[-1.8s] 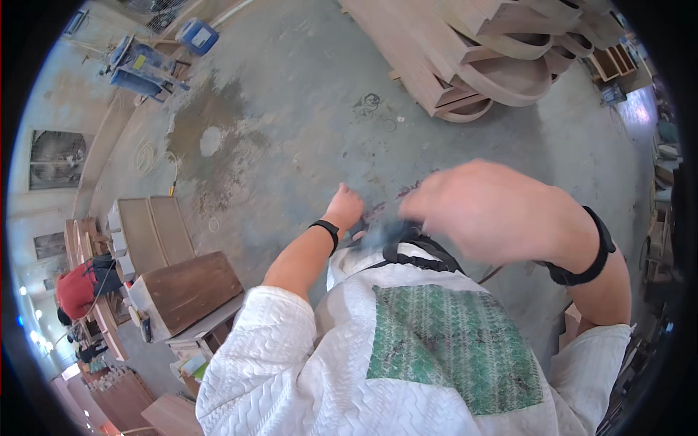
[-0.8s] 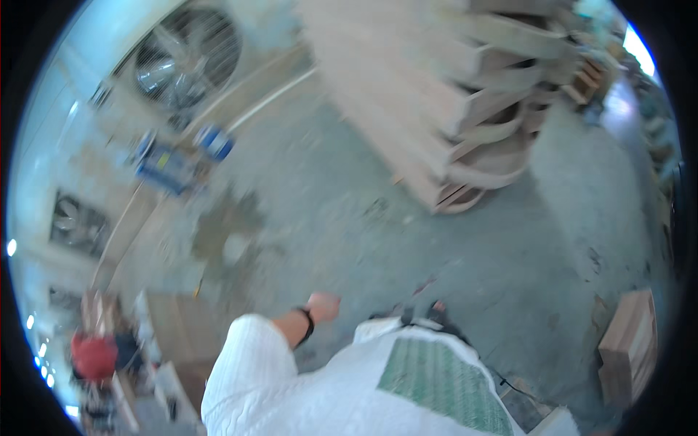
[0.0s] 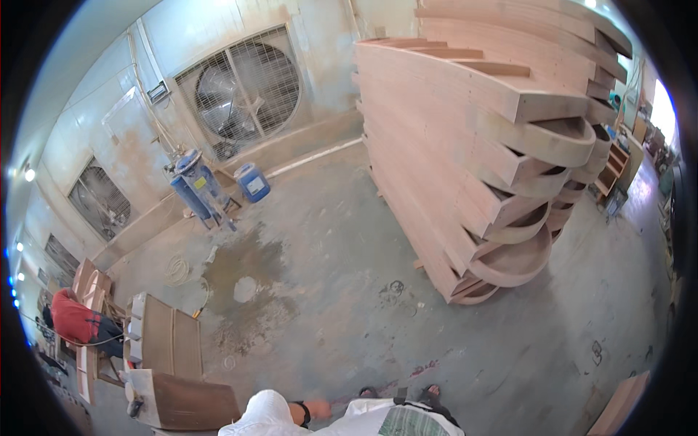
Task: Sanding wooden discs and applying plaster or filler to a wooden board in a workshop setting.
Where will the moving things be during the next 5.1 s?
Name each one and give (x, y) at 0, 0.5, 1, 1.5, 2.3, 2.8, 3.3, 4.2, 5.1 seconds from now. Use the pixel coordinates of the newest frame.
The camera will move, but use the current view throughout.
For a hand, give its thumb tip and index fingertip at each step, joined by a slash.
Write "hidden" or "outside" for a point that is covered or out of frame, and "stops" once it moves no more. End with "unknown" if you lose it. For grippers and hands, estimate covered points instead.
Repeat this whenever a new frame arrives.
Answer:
air hose with black coupler: hidden outside outside (566, 397) (601, 90) (527, 272) (470, 34) hidden (447, 9)
left hand: (331, 415)/(327, 414) (318, 378)/(317, 377) (365, 339)/(362, 339) (350, 354)/(346, 353) (327, 397)/(327, 393) (319, 423)/(318, 418) (286, 397)/(284, 391) (315, 302)/(313, 297) (271, 259)/(274, 258)
right hand: (436, 263)/(432, 262) outside outside (563, 399)/(572, 389) (612, 98)/(609, 98) (555, 68)/(555, 66) (476, 28)/(477, 28) (398, 3)/(397, 3) (446, 6)/(454, 5)

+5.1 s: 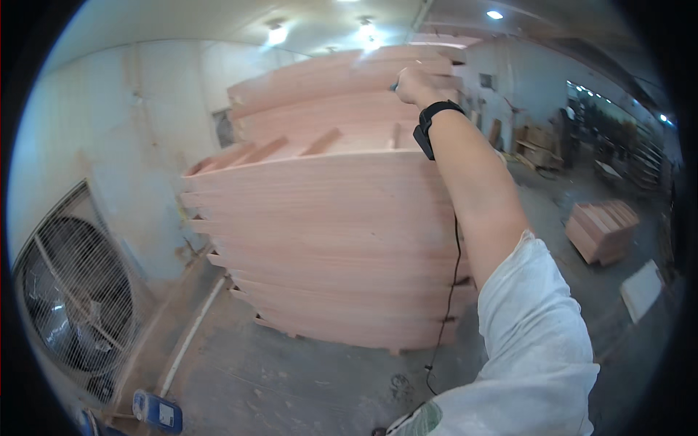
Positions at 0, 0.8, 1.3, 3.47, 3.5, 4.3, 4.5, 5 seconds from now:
air hose with black coupler: (394, 86) (547, 266) (547, 310) (576, 256) (533, 161) (567, 318) (578, 320) (556, 303)
left hand: outside outside outside outside outside (480, 356)/(483, 361) (491, 328)/(490, 335) (565, 298)/(561, 307)
right hand: (400, 83)/(399, 81) (557, 266)/(549, 262) (552, 311)/(549, 311) (540, 156)/(534, 155) (538, 154)/(532, 154) (572, 320)/(561, 321) (582, 321)/(577, 323) (559, 316)/(555, 313)

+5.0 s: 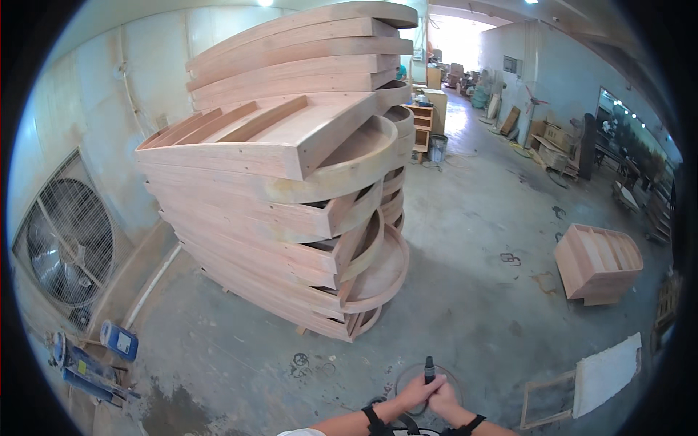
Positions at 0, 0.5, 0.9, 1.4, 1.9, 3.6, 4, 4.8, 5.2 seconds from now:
air hose with black coupler: (429, 371) (367, 420) outside (550, 434) (591, 433) hidden hidden hidden hidden
left hand: (439, 373)/(435, 379) (377, 431)/(376, 425) (433, 427)/(427, 418) outside unknown
right hand: (425, 388)/(424, 381) outside outside outside outside unknown

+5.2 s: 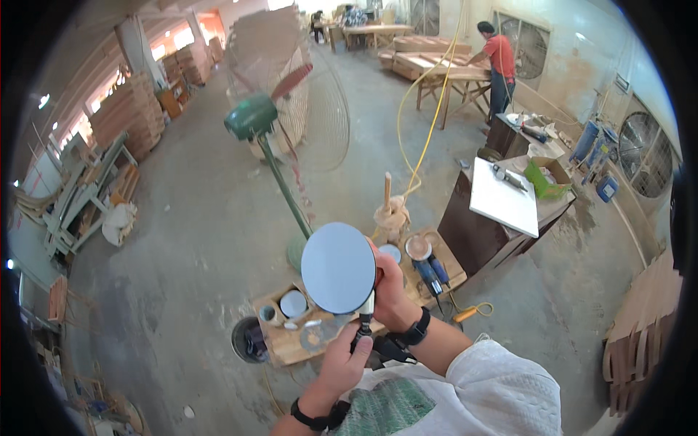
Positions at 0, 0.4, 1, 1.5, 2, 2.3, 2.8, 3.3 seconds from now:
air hose with black coupler: (362, 330) (341, 320) (354, 337) (363, 348) (375, 341) (382, 336) hidden hidden
red and yellow orbital sander: (341, 270) (317, 289) (285, 381) (304, 393) (347, 321) (349, 324) hidden hidden
left hand: (366, 336)/(364, 322) (350, 336)/(349, 330) (261, 385)/(283, 365) (292, 409)/(304, 402) outside (438, 421)/(436, 420) (524, 371)/(522, 369) (556, 278)/(554, 277)
right hand: (372, 254)/(348, 240) (342, 277)/(333, 252) (295, 386)/(286, 360) (318, 398)/(303, 381) (357, 334)/(352, 318) (357, 324)/(354, 309) (406, 378)/(398, 375) (499, 418)/(493, 420)

